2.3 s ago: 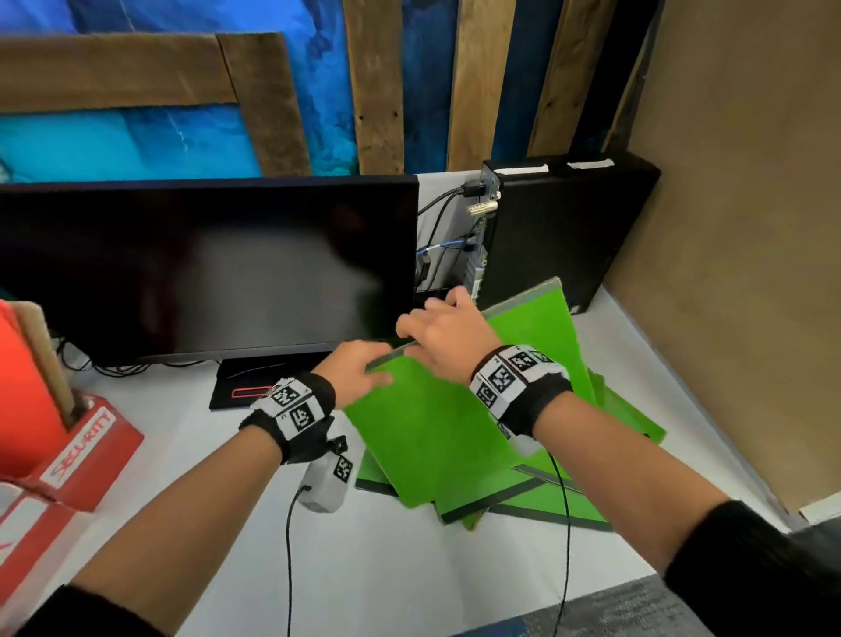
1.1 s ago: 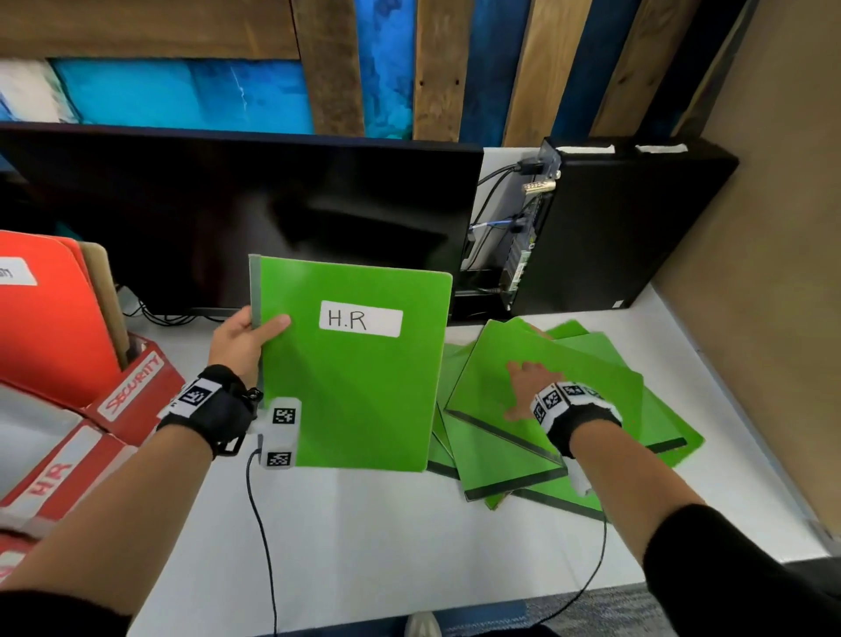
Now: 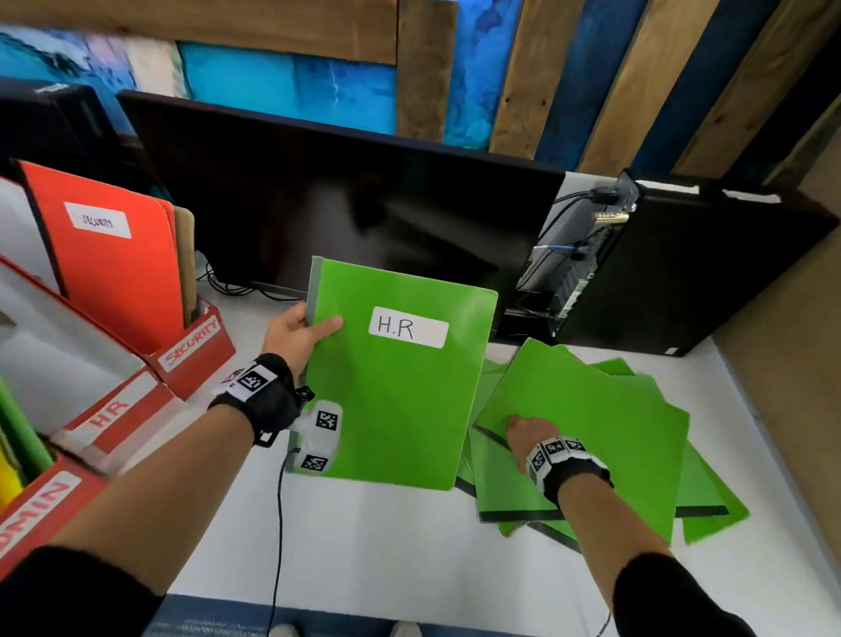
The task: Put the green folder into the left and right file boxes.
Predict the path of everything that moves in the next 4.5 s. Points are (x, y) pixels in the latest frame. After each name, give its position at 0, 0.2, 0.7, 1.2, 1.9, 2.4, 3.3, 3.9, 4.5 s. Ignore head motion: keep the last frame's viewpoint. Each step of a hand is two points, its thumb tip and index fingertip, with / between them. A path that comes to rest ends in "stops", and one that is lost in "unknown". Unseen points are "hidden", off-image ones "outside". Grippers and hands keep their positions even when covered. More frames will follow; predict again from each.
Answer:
small green H.R folder: (392, 376) (395, 378) (389, 384) (368, 371) (361, 385) (349, 428) (336, 433) (261, 280) (253, 531)
green ADMIN folder: (585, 433) (586, 431) (613, 408) (608, 397) (534, 368) (461, 373) (414, 338) (353, 378) (204, 417)
left hand: (341, 322)/(339, 309) (346, 326)/(341, 314) (344, 327)/(340, 313) (326, 303)/(314, 291) (358, 314)/(341, 294) (362, 341)/(351, 295) (320, 326)/(307, 312) (309, 315)/(295, 296) (166, 344)/(156, 336)
right hand: (526, 450)/(522, 429) (513, 434)/(516, 426) (557, 387)/(544, 372) (623, 302)/(605, 265) (431, 327)/(414, 318) (374, 318)/(365, 303) (523, 308)/(528, 285) (437, 285)/(447, 244) (323, 259)/(320, 246)

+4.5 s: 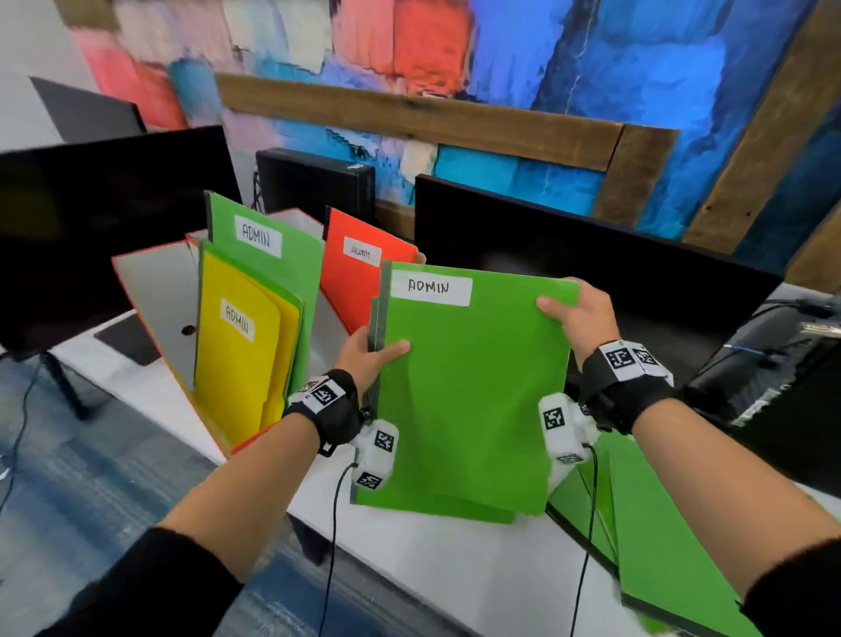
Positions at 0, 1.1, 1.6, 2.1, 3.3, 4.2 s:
small green H.R folder: (434, 504) (331, 408) (389, 363) (433, 372) (386, 156) (306, 265)
green ADMIN folder: (470, 387) (568, 367) (539, 342) (544, 344) (527, 348) (527, 348)
left hand: (418, 339)/(398, 334) (312, 321)/(322, 315) (364, 337)/(372, 318) (368, 347)/(381, 322) (337, 244)/(327, 250) (327, 249)/(321, 258)
right hand: (537, 306)/(544, 295) (582, 267)/(589, 255) (600, 313)/(594, 299) (601, 331)/(633, 333) (497, 201)/(500, 189) (367, 262)/(353, 238)

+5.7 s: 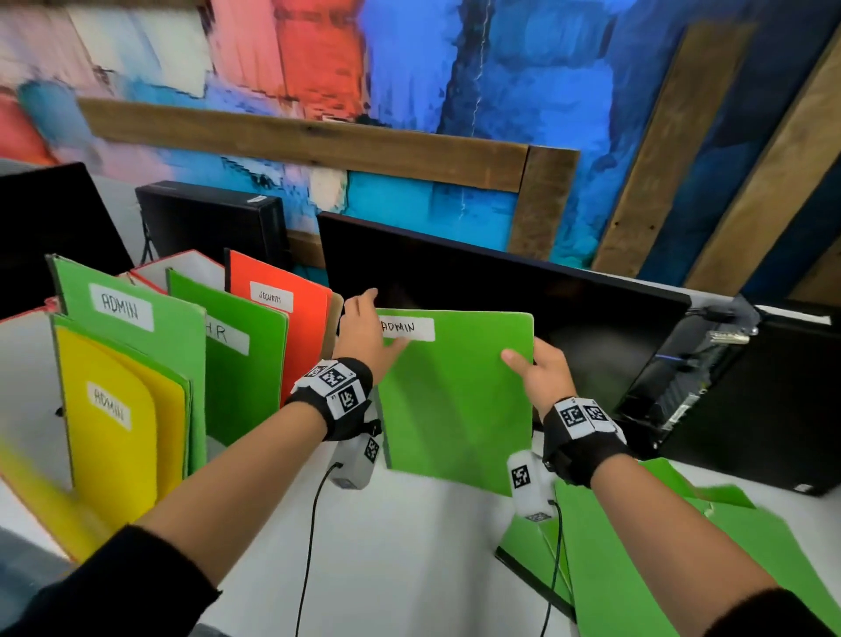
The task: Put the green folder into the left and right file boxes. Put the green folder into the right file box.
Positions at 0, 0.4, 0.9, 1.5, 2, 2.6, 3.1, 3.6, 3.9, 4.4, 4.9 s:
green ADMIN folder: (456, 398) (385, 379) (167, 375) (96, 379) (136, 437) (157, 463) stops
large light green SECURITY folder: (670, 565) (670, 565) (670, 565) (670, 565) (670, 565) (670, 565) (670, 565) (702, 571) (701, 568) (702, 569) (722, 538)
left hand: (404, 336)/(371, 290) (271, 319)/(270, 323) (27, 288)/(31, 285) (16, 295)/(22, 283) (92, 370)/(65, 352) (145, 320)/(106, 272) (454, 424)/(465, 419) (589, 616)/(599, 565) (585, 636)/(627, 580) outside/(632, 582) (635, 524)/(644, 531)
right hand: (503, 355)/(497, 337) (459, 307)/(453, 292) (256, 302)/(243, 289) (147, 381)/(169, 399) (180, 427)/(211, 449) (317, 443)/(330, 456) (598, 551)/(612, 564) outside/(701, 587) outside/(697, 589) outside/(700, 582) (765, 623)/(717, 566)

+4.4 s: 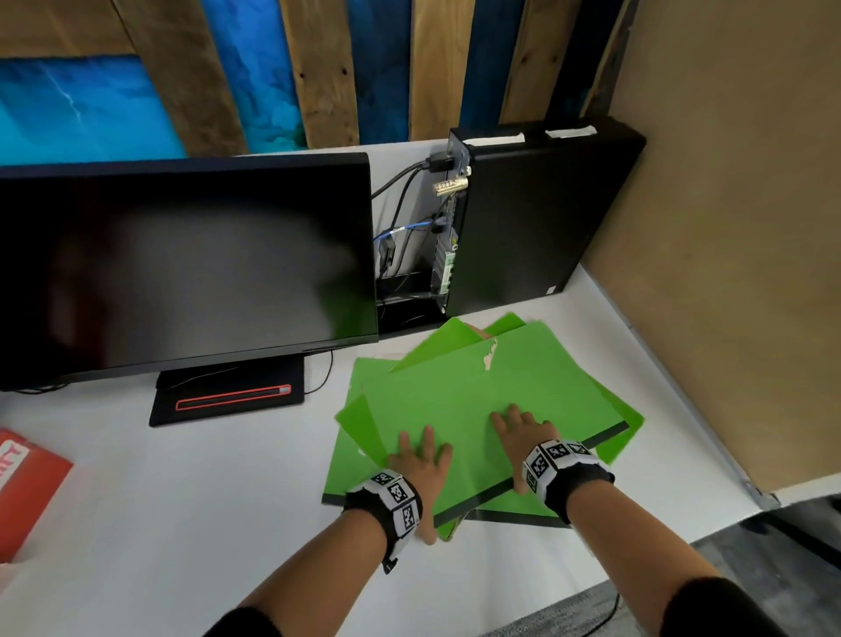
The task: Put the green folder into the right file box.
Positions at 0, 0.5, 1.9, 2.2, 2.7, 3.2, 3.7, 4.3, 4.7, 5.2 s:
large light green SECURITY folder: (486, 414) (483, 388) (239, 564) (194, 571) (144, 594) (150, 591) stops
small green SECURITY folder: (440, 344) (440, 344) (440, 344) (440, 344) (440, 344) (440, 344) (446, 414) (449, 401) (411, 368) (357, 372)
left hand: (428, 536)/(448, 447) (418, 416)/(431, 414) (185, 501)/(165, 506) (100, 554)/(98, 544) (77, 589)/(26, 551) (183, 560)/(171, 510) (414, 537)/(408, 463) (427, 510)/(433, 465) (311, 392)/(337, 387) (210, 403)/(200, 407)
right hand: (526, 478)/(496, 413) (537, 426)/(500, 398) (289, 395)/(260, 357) (288, 474)/(305, 431) (246, 515)/(249, 463) (409, 488)/(393, 440) (499, 480)/(458, 430) (493, 472)/(460, 432) (458, 366)/(471, 352) (401, 276)/(418, 257)

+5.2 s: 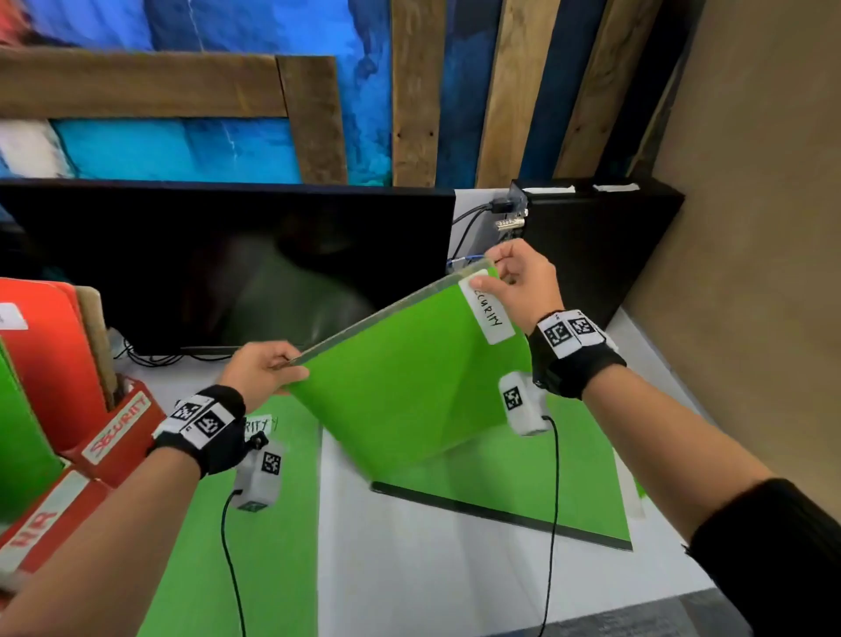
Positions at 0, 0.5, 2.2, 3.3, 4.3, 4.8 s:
large light green SECURITY folder: (250, 539) (250, 539) (189, 404) (184, 198) outside outside
small green SECURITY folder: (414, 374) (394, 428) (185, 579) (205, 322) outside outside
left hand: (303, 374)/(298, 373) (355, 385)/(335, 395) (133, 564)/(130, 561) (57, 291)/(32, 278) (13, 315)/(4, 313) outside/(7, 314)
right hand: (469, 282)/(485, 269) (390, 295)/(388, 291) (293, 518)/(291, 494) (285, 320)/(292, 310) (115, 248)/(100, 235) (68, 314)/(65, 303)

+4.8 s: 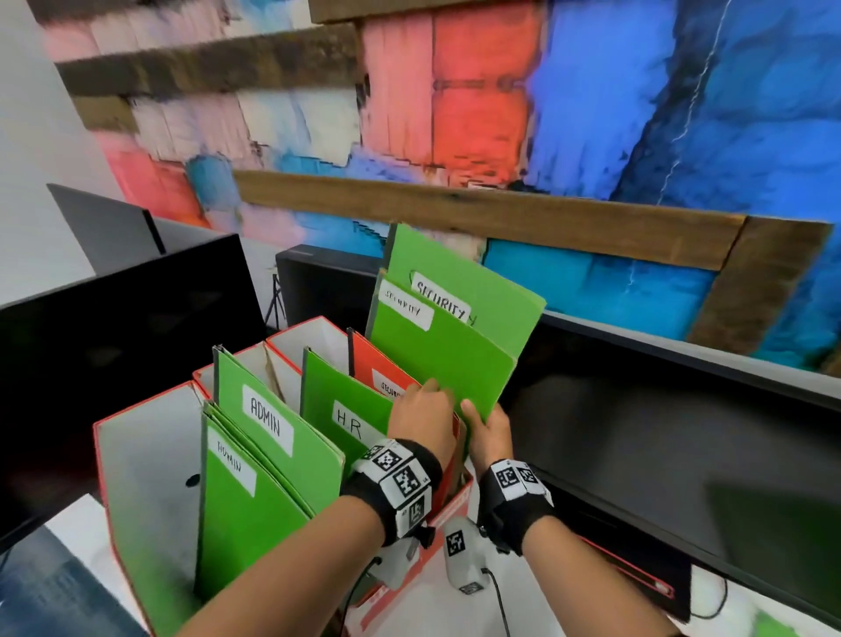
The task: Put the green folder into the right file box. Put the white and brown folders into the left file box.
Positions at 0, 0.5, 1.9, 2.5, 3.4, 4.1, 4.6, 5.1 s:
large light green SECURITY folder: (467, 289) (440, 336) (688, 484) stops
small green SECURITY folder: (436, 352) (454, 387) (483, 391) stops
large light green H.R folder: (775, 626) (775, 626) (775, 626) outside outside outside outside outside
left hand: (440, 405)/(445, 403) (453, 410)/(454, 390) outside outside outside/(562, 581) outside outside outside
right hand: (466, 407)/(462, 393) (469, 434)/(461, 443) outside outside outside outside outside outside

